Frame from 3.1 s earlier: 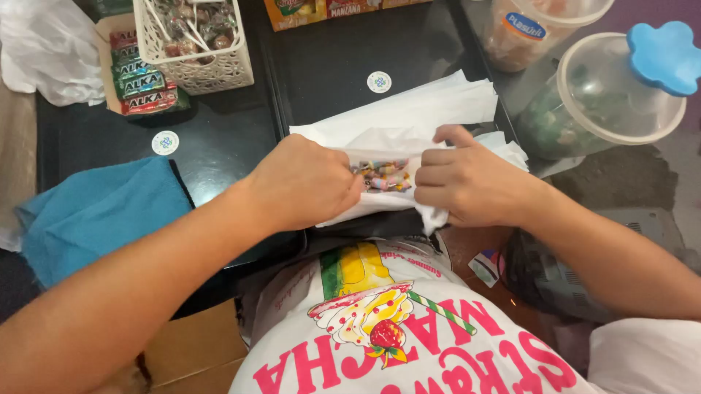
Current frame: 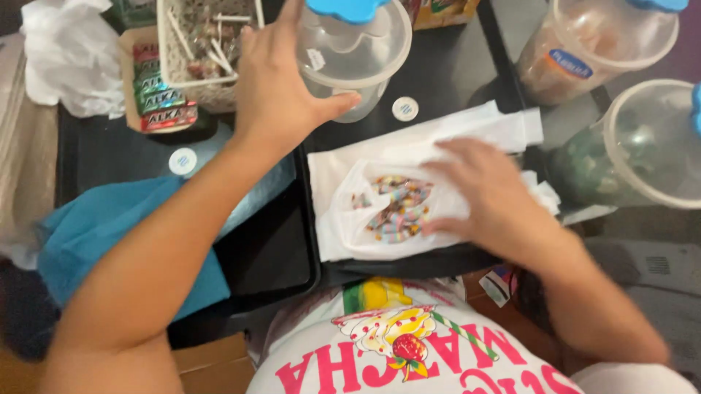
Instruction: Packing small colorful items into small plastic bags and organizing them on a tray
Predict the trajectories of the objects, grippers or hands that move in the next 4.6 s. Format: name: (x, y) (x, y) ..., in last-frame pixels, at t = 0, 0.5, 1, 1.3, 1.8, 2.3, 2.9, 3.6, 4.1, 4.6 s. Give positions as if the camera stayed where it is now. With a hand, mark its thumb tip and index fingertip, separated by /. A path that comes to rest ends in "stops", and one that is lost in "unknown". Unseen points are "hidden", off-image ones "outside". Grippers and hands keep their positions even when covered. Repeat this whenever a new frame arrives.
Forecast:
clear plastic container: (348, 63) (338, 79) (349, 64) (347, 67) (358, 70) (358, 131) (355, 139) (347, 128) (350, 130) (352, 126)
clear lid with blue flower knob: (348, 27) (406, 31) (461, 35) (442, 70) (435, 82) stops
left hand: (354, 101)/outside (357, 102)/(274, 14) (361, 105)/(280, 12) (359, 109)/(277, 13) (364, 115)/(293, 18) (350, 178)/(340, 113) (353, 188)/(332, 119) (352, 167)/(297, 99) (356, 169)/(300, 99) (351, 165)/(299, 98)

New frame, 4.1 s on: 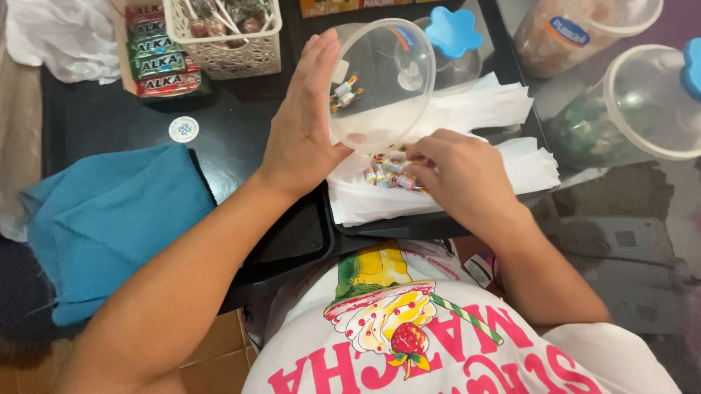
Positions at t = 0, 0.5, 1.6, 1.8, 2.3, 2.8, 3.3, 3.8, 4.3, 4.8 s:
colorful wrapped candies: (390, 172) (390, 172) (390, 172) (390, 172) (390, 172) (390, 172) (353, 93) stops
right hand: (412, 171)/(412, 158) (414, 172)/(413, 167) (406, 168)/(410, 159) (413, 174)/(412, 165) (394, 176)/(392, 160) (408, 130)/(406, 126) (375, 186)/(373, 170) (377, 187)/(377, 176) (396, 170)/(398, 163) (372, 189)/(371, 189)

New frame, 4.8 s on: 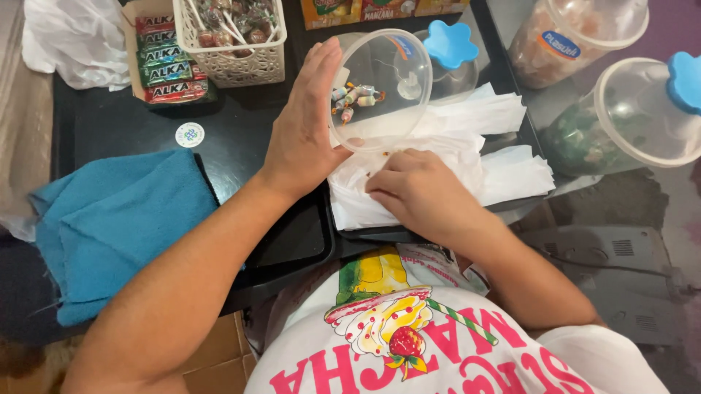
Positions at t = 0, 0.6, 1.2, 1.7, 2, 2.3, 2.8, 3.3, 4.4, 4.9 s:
right hand: (370, 193)/(369, 193) (413, 160)/(405, 151) (415, 156)/(410, 149) (418, 157)/(409, 155) (414, 172)/(411, 166) (421, 135)/(413, 137) (412, 151)/(414, 149) (387, 202)/(385, 180) (389, 188)/(394, 189) (410, 149)/(413, 144)

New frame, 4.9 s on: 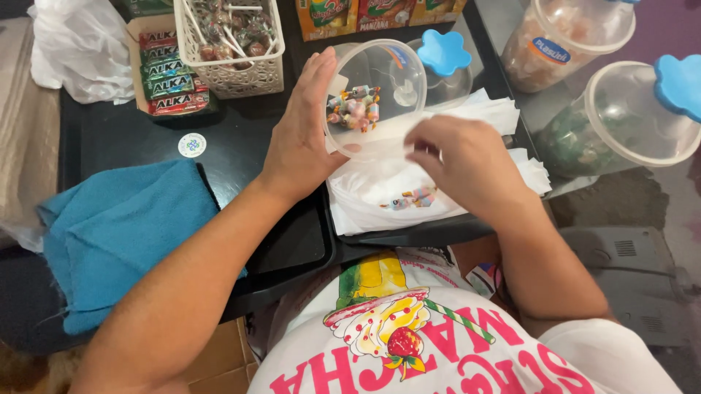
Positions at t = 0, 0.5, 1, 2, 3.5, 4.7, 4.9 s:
clear plastic container: (372, 96) (374, 95) (376, 96) (381, 92) (387, 92) (381, 90) (371, 75)
colorful wrapped candies: (353, 108) (354, 106) (356, 106) (364, 102) (374, 100) (368, 99) (366, 98)
left hand: (368, 142)/(331, 64) (364, 141)/(332, 62) (361, 140)/(336, 63) (369, 132)/(335, 59) (366, 134)/(335, 61) (367, 134)/(333, 61) (368, 126)/(309, 39)
right hand: (408, 155)/(412, 149) (414, 193)/(407, 184) (400, 199)/(394, 189) (428, 178)/(423, 171) (433, 186)/(422, 188) (375, 223)/(369, 192) (389, 237)/(396, 183)

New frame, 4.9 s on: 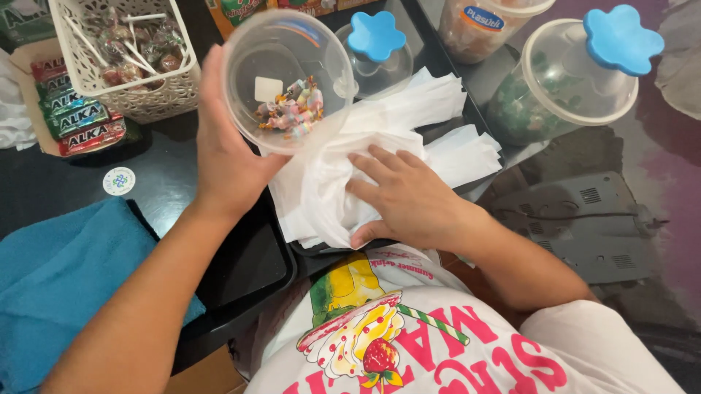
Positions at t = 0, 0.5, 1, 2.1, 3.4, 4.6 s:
white plastic bag: (345, 186) (354, 169) (374, 174) (400, 145) (377, 138) (348, 150)
clear plastic container: (288, 85) (262, 43) (256, 64) stops
colorful wrapped candies: (290, 109) (278, 61) (271, 74) stops
left hand: (305, 135)/(214, 53) (291, 84)/outside (301, 224)/(365, 187) (293, 126)/(292, 94) (246, 168)/(219, 159) (211, 135)/(179, 151)
right hand: (351, 245)/(350, 186) (432, 134)/(418, 110) (415, 156)/(403, 160) (456, 102)/(446, 137) (515, 74)/(477, 94) (428, 91)/(437, 104)

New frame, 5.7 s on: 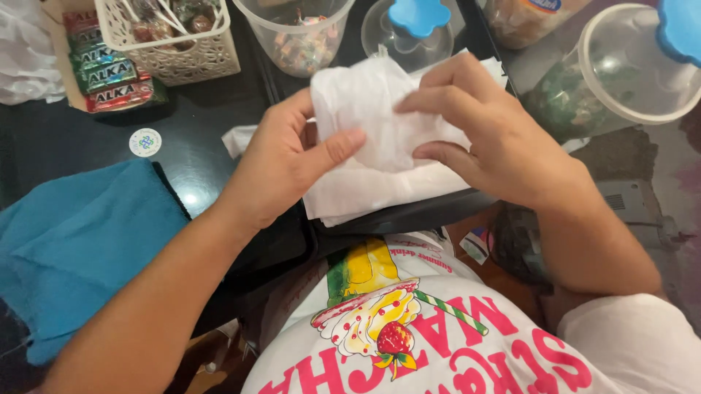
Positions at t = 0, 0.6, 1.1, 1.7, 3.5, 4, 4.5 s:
white plastic bag: (372, 115) (376, 125) (425, 153) (408, 138) (486, 100) (441, 127) (405, 128)
left hand: (364, 137)/(368, 105) (265, 140)/(262, 154) (280, 118)/(273, 103) (291, 153)/(267, 147) (532, 11)/outside (322, 65)/(323, 62) (354, 177)/(349, 124)
right hand: (414, 147)/(401, 106) (471, 83)/(486, 77) (596, 10)/(566, 37) (512, 7)/(499, 38) (580, 84)/(632, 41) (422, 204)/(416, 201) (356, 204)/(368, 188)

